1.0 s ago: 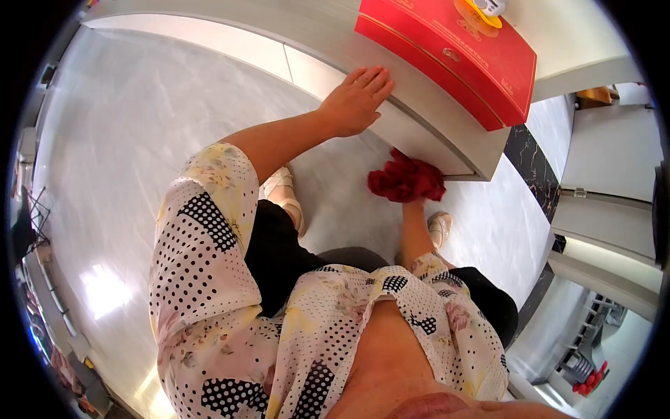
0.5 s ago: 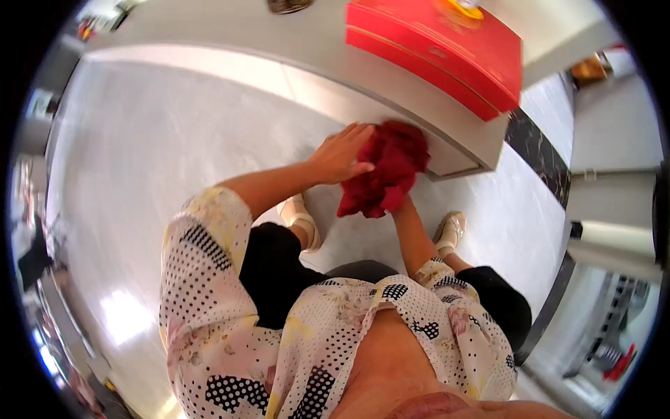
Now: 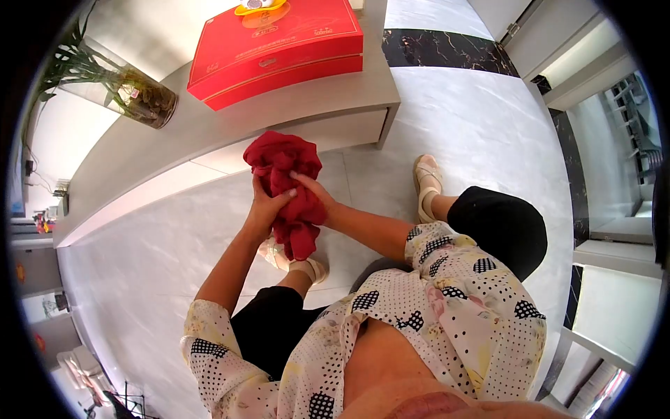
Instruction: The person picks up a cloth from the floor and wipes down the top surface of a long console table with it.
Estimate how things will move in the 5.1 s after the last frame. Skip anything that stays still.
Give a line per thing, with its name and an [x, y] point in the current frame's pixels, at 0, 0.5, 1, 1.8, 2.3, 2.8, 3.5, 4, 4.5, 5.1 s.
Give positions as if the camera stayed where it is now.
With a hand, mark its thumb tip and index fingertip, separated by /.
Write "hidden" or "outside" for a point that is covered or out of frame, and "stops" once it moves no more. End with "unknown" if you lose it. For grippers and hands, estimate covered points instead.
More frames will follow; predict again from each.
red cloth: [285, 183] [231, 203] [197, 176] [339, 103] [389, 69] [407, 7] [406, 56] [418, 182] [412, 170] [402, 170]
left hand: [293, 189]/[269, 167] [227, 206]/[214, 193] [197, 172]/[184, 171] [339, 119]/[325, 81] [361, 121]/[364, 78] [277, 142]/[273, 121] [281, 164]/[284, 152] [285, 174]/[292, 162] [275, 143]/[284, 123] [277, 140]/[289, 116]
right hand: [293, 176]/[277, 173] [314, 132]/[311, 131] [348, 88]/[356, 85] [375, 100]/[357, 95] [393, 52]/[380, 45] [412, 9]/outside [385, 70]/[387, 61] [409, 181]/[403, 173] [401, 187]/[388, 183] [411, 164]/[403, 156]

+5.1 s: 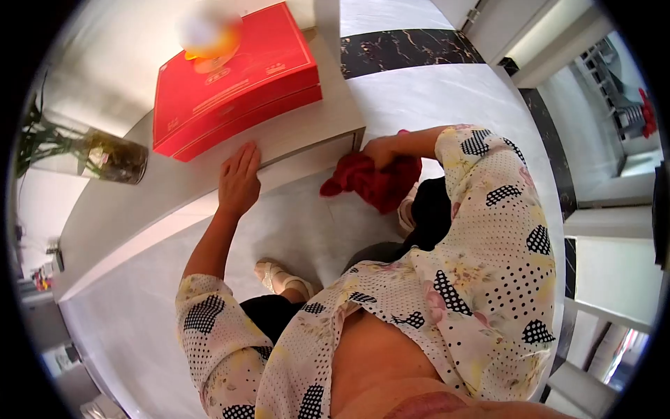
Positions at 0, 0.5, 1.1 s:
red cloth: [375, 180] [413, 181] [416, 177]
right hand: [382, 172]/[373, 166] [422, 178]/[416, 174] [420, 178]/[415, 176]

